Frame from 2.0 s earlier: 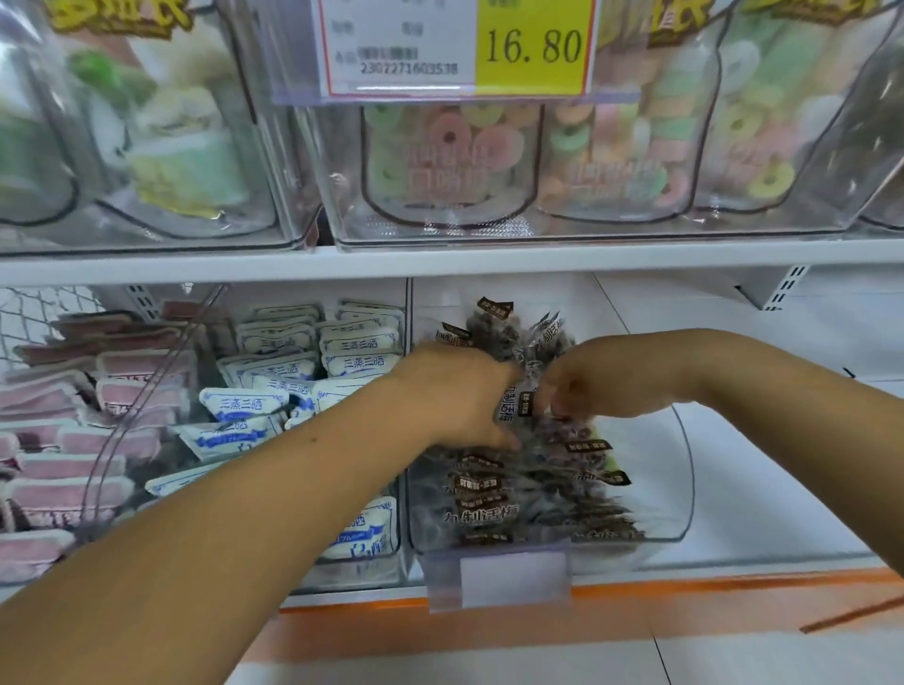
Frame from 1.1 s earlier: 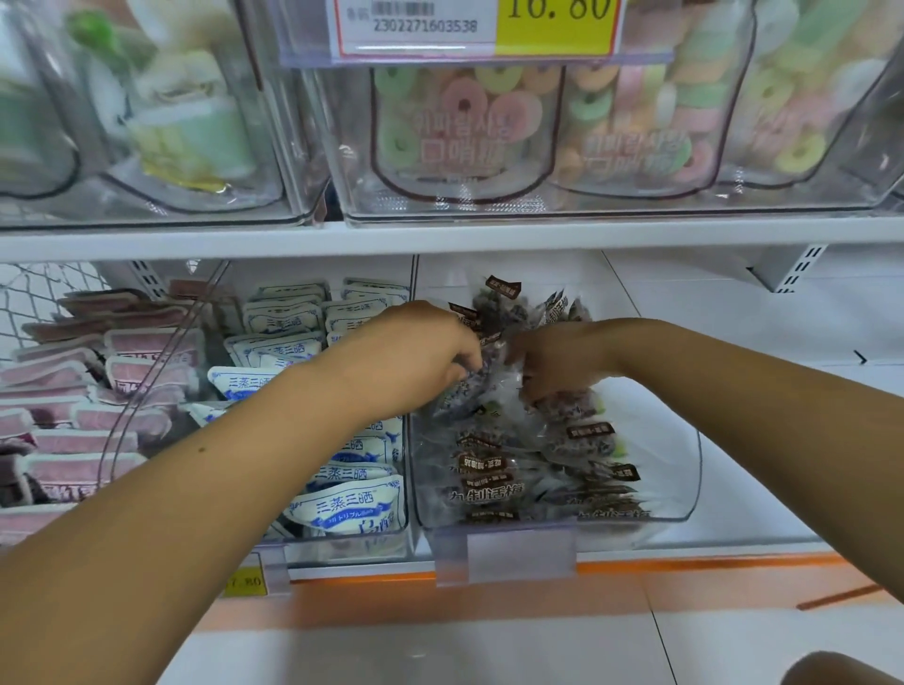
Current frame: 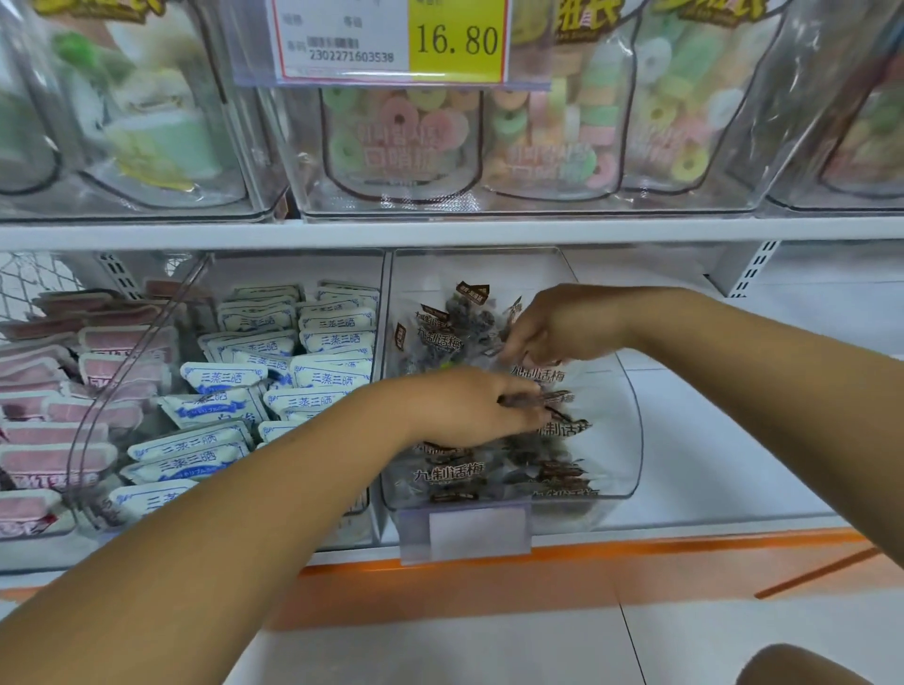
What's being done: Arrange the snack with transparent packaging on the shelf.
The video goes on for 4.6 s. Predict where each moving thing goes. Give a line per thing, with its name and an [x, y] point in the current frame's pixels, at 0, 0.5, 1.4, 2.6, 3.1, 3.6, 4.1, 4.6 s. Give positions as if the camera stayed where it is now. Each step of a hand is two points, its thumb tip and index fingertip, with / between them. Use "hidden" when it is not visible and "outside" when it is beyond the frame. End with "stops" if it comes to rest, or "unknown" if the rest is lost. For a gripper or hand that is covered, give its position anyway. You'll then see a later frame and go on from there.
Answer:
clear packet of dried plums: [534, 376] [544, 406] [547, 397] [553, 413] [550, 420] stops
clear packet of dried plums: hidden hidden hidden [529, 335] [520, 337] [526, 342] [534, 329] [526, 368]
left hand: [553, 413]/[542, 380] [531, 378]/[516, 339] [554, 476]/[551, 437] [538, 410]/[532, 387] [533, 407]/[533, 385] [532, 418]/[534, 389] [523, 360]/[510, 338] [520, 361]/[522, 351]
right hand: [523, 362]/[495, 364] [526, 370]/[517, 366] [544, 412]/[510, 357] [558, 357]/[529, 363] [530, 305]/[528, 312] [526, 313]/[526, 321] [596, 315]/[598, 317] [579, 325]/[550, 308]

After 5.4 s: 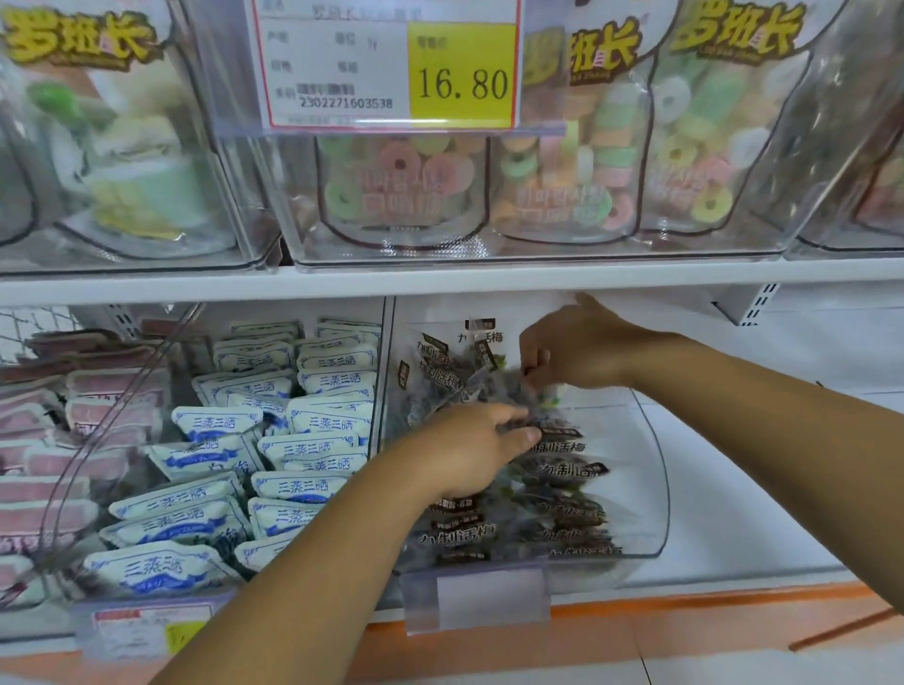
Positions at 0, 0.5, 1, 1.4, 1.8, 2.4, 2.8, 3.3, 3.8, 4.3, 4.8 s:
clear packet of dried plums: [517, 384] [504, 377] [542, 319] [528, 360] [519, 383] [516, 402] [516, 402] [516, 402] hidden hidden hidden
clear packet of dried plums: hidden hidden hidden hidden hidden [443, 374] [436, 407] [425, 346] [333, 370] [304, 389] [307, 393]
left hand: [540, 427]/[531, 401] [539, 425]/[515, 403] [567, 399]/[492, 346] [539, 393]/[494, 374] [551, 404]/[504, 374] [403, 420]/[396, 360] [406, 425]/[399, 355] [399, 350]/[385, 333] [318, 354]/[319, 348] [288, 385]/[287, 348] [296, 389]/[292, 350]
right hand: [517, 372]/[530, 366] [474, 357]/[508, 367] [562, 278]/[551, 285] [547, 317]/[531, 327] [523, 349]/[512, 356] [456, 358]/[469, 352] [450, 399]/[455, 392] [469, 385]/[469, 371] [478, 398]/[460, 398] [457, 449]/[426, 403] [443, 440]/[456, 429]

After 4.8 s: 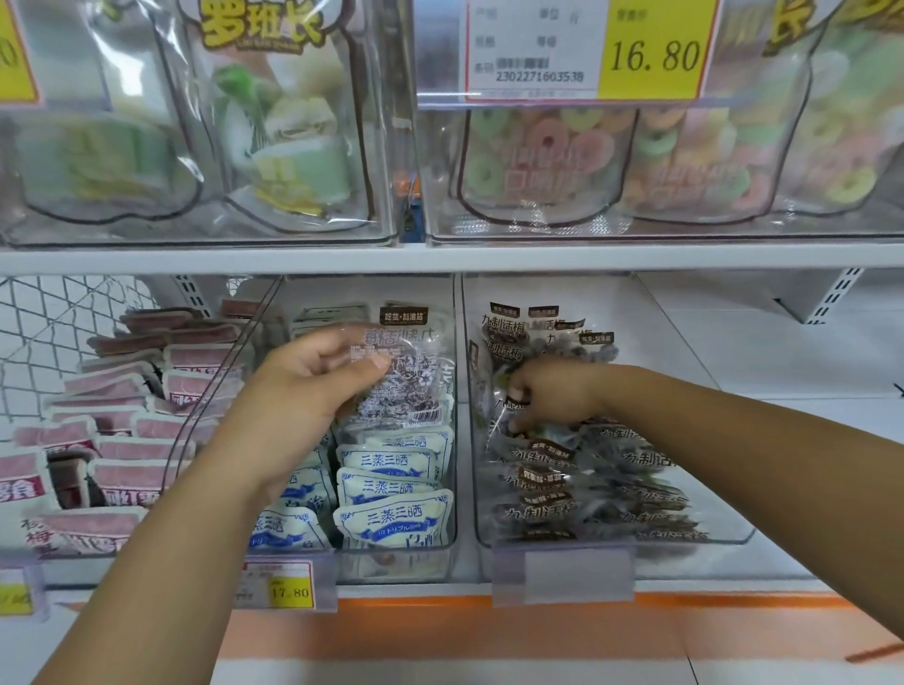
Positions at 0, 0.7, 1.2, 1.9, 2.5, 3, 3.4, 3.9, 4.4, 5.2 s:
clear packet of dried plums: [401, 369] [404, 370] [402, 367] [402, 363] [392, 347] [412, 345] [474, 375] [489, 392] [520, 418] [566, 385]
clear packet of dried plums: [497, 410] [500, 420] [492, 425] [501, 427] [522, 369] [535, 374] [522, 387] [544, 417] [562, 414] [584, 400]
left hand: [394, 364]/[384, 328] [398, 362]/[382, 322] [387, 347]/[371, 311] [387, 340]/[383, 316] [370, 330]/[366, 313] [404, 330]/[379, 337] [491, 365]/[477, 316] [452, 361]/[517, 404] [523, 422]/[517, 342] [563, 390]/[535, 332]
right hand: [507, 425]/[519, 415] [504, 431]/[492, 413] [496, 418]/[513, 427] [491, 463]/[475, 438] [544, 349]/[545, 331] [555, 356]/[555, 335] [550, 386]/[530, 368] [563, 411]/[566, 362] [587, 425]/[582, 373] [588, 425]/[576, 364]

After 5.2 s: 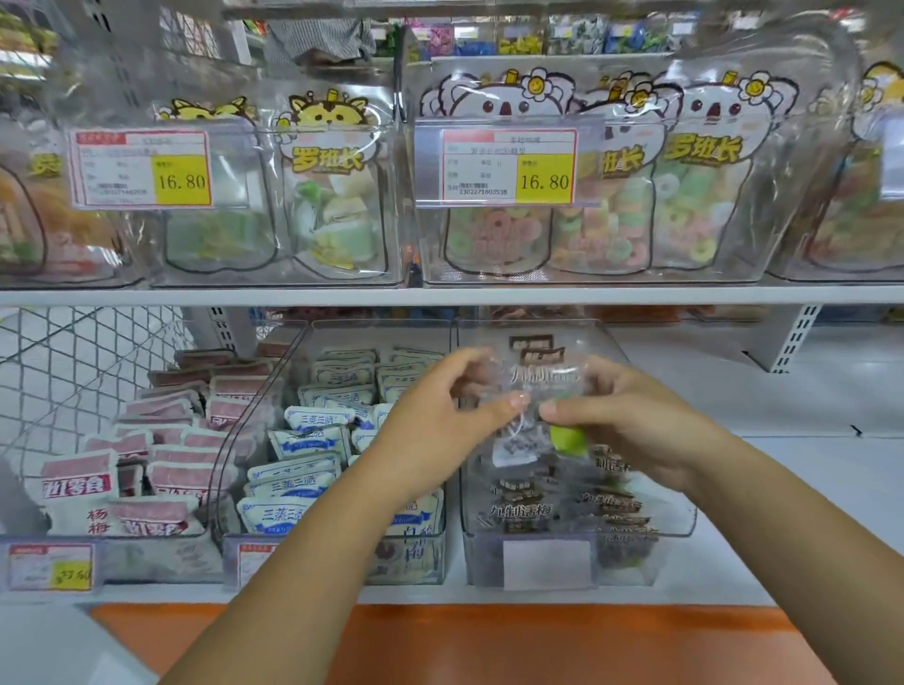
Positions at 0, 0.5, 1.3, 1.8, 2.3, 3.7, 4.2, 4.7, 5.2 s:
clear packet of dried plums: [528, 395] [492, 379] [509, 402] [500, 416] [490, 416] hidden hidden hidden hidden
clear packet of dried plums: [542, 407] [499, 388] [520, 413] [508, 434] [506, 437] hidden hidden hidden hidden
clear packet of dried plums: hidden hidden hidden hidden hidden [507, 402] [503, 392] [502, 396] [495, 385]
left hand: [523, 395]/[505, 356] [459, 413]/[460, 374] [524, 459]/[523, 452] [518, 484]/[517, 462] [505, 483]/[523, 446] [490, 414]/[512, 383] [500, 413]/[507, 354] [496, 418]/[510, 359] [502, 405]/[516, 361]
right hand: [544, 424]/[538, 382] [494, 388]/[499, 344] [539, 410]/[537, 401] [519, 455]/[482, 383] [501, 407]/[471, 391] [530, 441]/[511, 448] [518, 460]/[487, 442] [505, 436]/[517, 438] [516, 454]/[510, 446]

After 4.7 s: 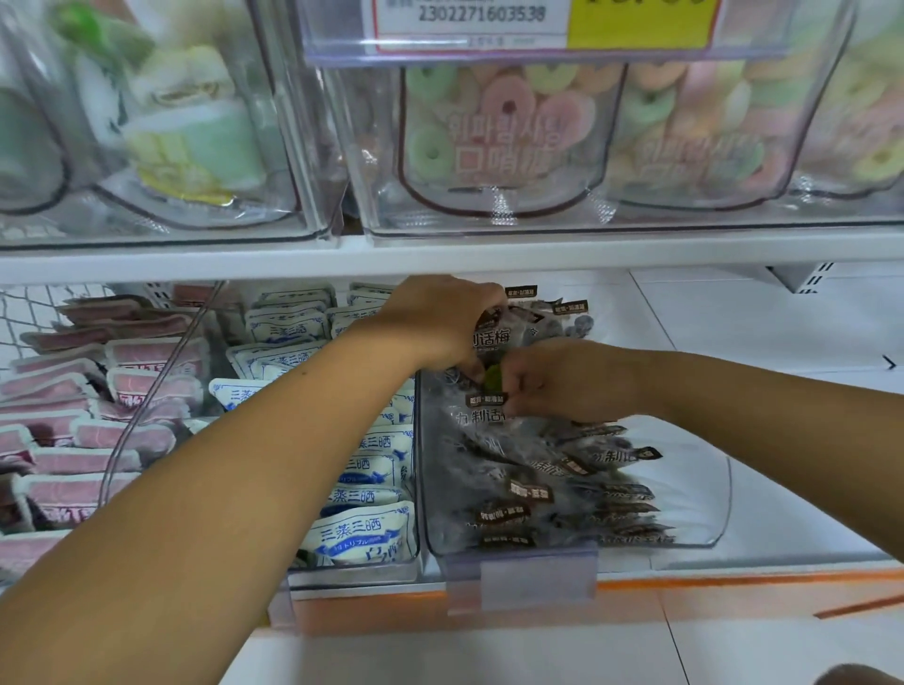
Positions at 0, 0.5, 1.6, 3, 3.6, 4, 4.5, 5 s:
clear packet of dried plums: [494, 347] [487, 343] [485, 394] hidden hidden hidden hidden hidden
clear packet of dried plums: hidden hidden hidden [492, 323] [348, 333] [344, 336] [358, 335] [354, 334]
clear packet of dried plums: hidden hidden hidden hidden [453, 342] [473, 338] [491, 355] [482, 369]
left hand: [487, 378]/[504, 299] [496, 376]/[515, 311] [539, 521]/[536, 466] [493, 367]/[463, 269] [357, 347]/[355, 315] [358, 354]/[350, 329] [370, 351]/[363, 328] [370, 338]/[340, 300]
right hand: [499, 407]/[515, 410] [519, 454]/[507, 428] [582, 523]/[535, 430] [516, 287]/[502, 301] [449, 366]/[439, 298] [505, 341]/[462, 293] [532, 344]/[467, 336] [484, 396]/[471, 367]

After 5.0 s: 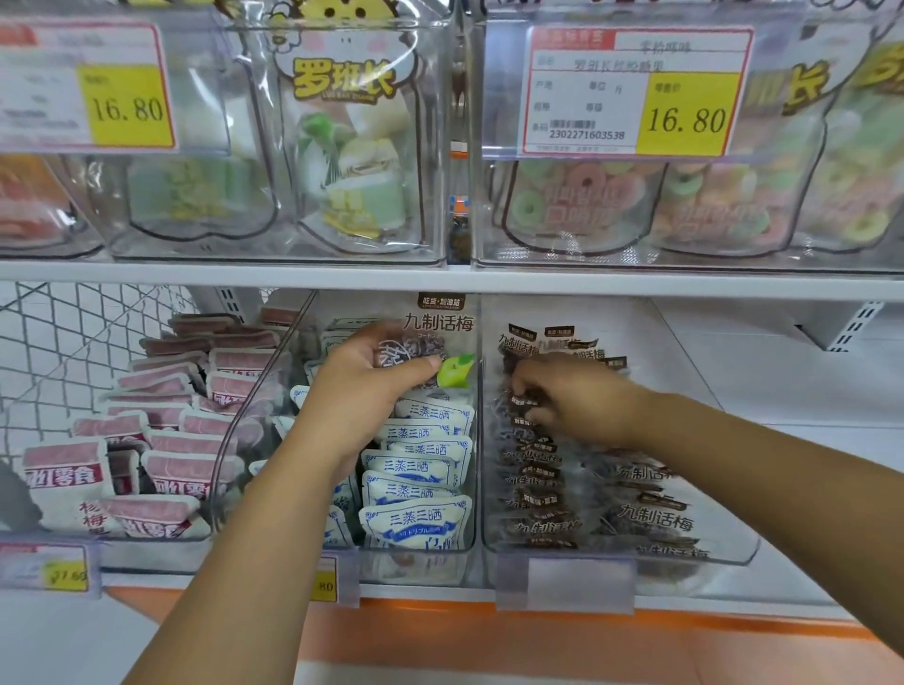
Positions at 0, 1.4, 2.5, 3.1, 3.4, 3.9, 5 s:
clear packet of dried plums: [432, 347] [550, 364] [529, 373] [532, 385] [532, 381] hidden hidden
clear packet of dried plums: [525, 395] [534, 412] [534, 412] hidden hidden hidden hidden
left hand: [441, 354]/[420, 321] [502, 399]/[477, 349] [532, 452]/[518, 366] [555, 473]/[548, 464] [552, 466]/[567, 436] [579, 458]/[561, 397] [528, 340]/[553, 314]
right hand: [527, 419]/[516, 393] [565, 363]/[583, 349] [544, 383]/[528, 353] [542, 365]/[532, 363] [594, 358]/[571, 346] [611, 412]/[600, 374] [587, 358]/[571, 337]

